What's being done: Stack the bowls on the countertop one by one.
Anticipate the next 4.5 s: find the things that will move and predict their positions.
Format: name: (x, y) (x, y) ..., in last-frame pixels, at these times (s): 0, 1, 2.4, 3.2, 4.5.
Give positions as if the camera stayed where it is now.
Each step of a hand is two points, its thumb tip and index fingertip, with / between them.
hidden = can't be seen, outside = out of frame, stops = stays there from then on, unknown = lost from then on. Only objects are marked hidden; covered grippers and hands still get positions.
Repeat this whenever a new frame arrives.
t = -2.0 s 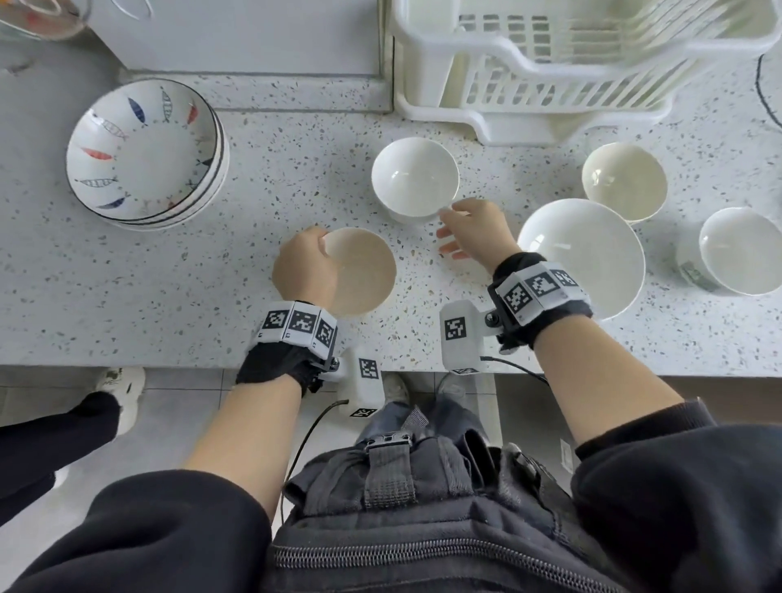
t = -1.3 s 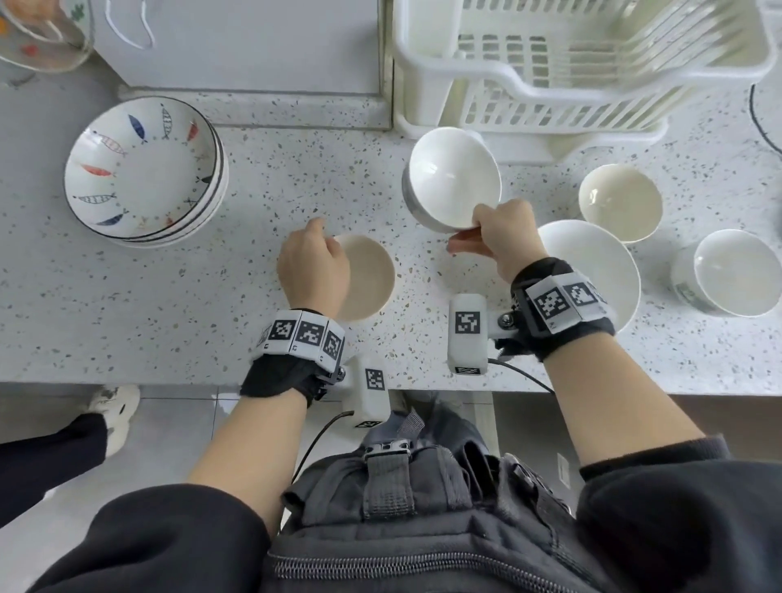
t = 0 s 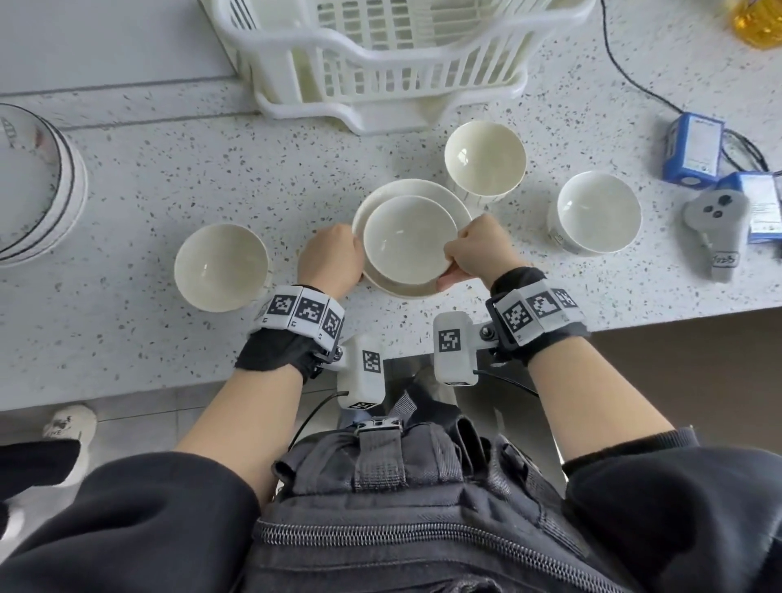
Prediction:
large white bowl: (412, 238) (422, 253) stops
small white bowl: (411, 240) (422, 265) stops
white bowl with green print: (596, 213) (596, 213) (441, 208) (429, 231) (427, 260)
cream striped bowl: (222, 267) (222, 267) (222, 267) (222, 267) (255, 240)
left hand: (354, 232)/(353, 255) (361, 234)/(353, 240) (387, 249)/(392, 248) (378, 255)/(375, 255) (223, 270)/(215, 252)
right hand: (454, 252)/(459, 249) (594, 227)/(614, 227) (489, 233)/(477, 204) (480, 254)/(468, 209) (466, 240)/(490, 217)

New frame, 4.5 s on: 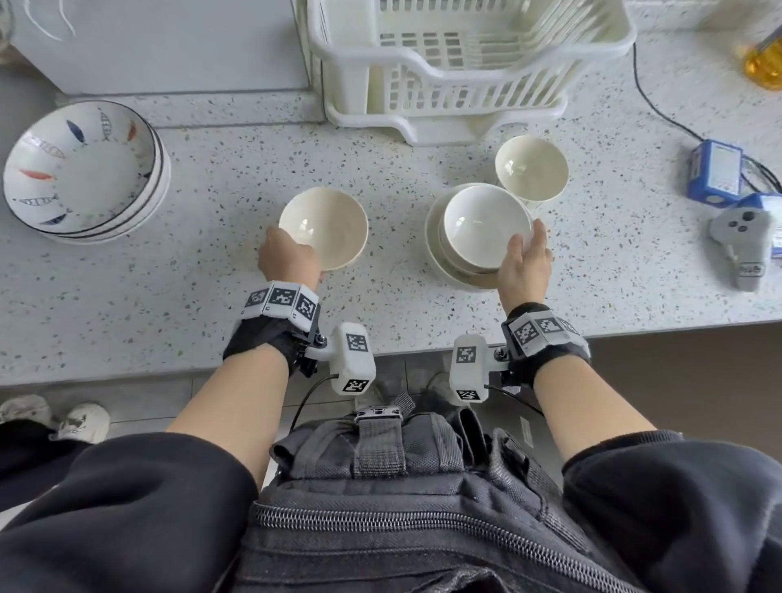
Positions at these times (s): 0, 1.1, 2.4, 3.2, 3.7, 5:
large white bowl: (474, 242) (474, 242) (474, 242) (474, 242) (474, 242) (477, 258)
small white bowl: (474, 247) (474, 247) (474, 247) (474, 247) (474, 247) (473, 267)
white bowl with green print: (485, 227) (485, 227) (485, 227) (485, 227) (485, 227) (478, 258)
cream striped bowl: (324, 229) (490, 212) (474, 240) (474, 240) (474, 240) (481, 250)
cream striped bowl: (532, 169) (532, 169) (546, 169) (499, 194) (498, 207) (496, 211)
left hand: (295, 254)/(285, 238) (449, 195)/(451, 180) (434, 204)/(433, 202) (435, 234)/(456, 205) (440, 236)/(461, 196) (421, 242)/(421, 218)
right hand: (519, 236)/(539, 218) (533, 199)/(514, 201) (559, 207)/(545, 207) (543, 221)/(526, 220) (543, 227)/(520, 226) (502, 292)/(491, 276)

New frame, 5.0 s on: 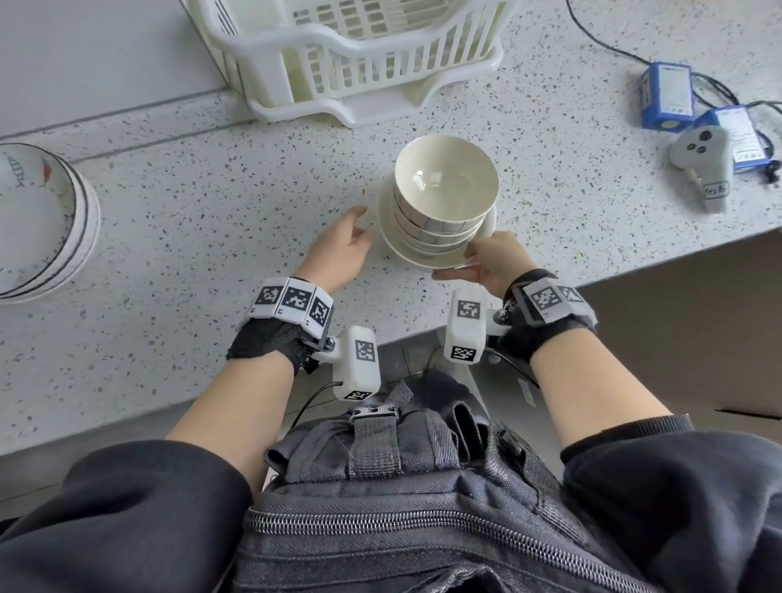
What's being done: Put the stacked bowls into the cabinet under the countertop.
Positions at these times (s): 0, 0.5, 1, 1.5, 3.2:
large white bowl: (435, 235) (449, 302) (470, 422) (435, 414) (384, 292)
small white bowl: (434, 245) (449, 320) (475, 448) (437, 434) (385, 301)
white bowl with green print: (436, 235) (452, 311) (478, 443) (439, 430) (384, 295)
cream striped bowl: (440, 225) (453, 294) (473, 416) (439, 412) (385, 280)
cream striped bowl: (445, 182) (461, 264) (486, 407) (442, 401) (384, 280)
left hand: (372, 230)/(369, 205) (370, 286)/(373, 257) (378, 425)/(379, 386) (331, 377)/(324, 345) unknown
right hand: (466, 265)/(455, 249) (487, 338)/(475, 322) (522, 465)/(502, 438) (467, 446)/(455, 429) (399, 305)/(395, 302)

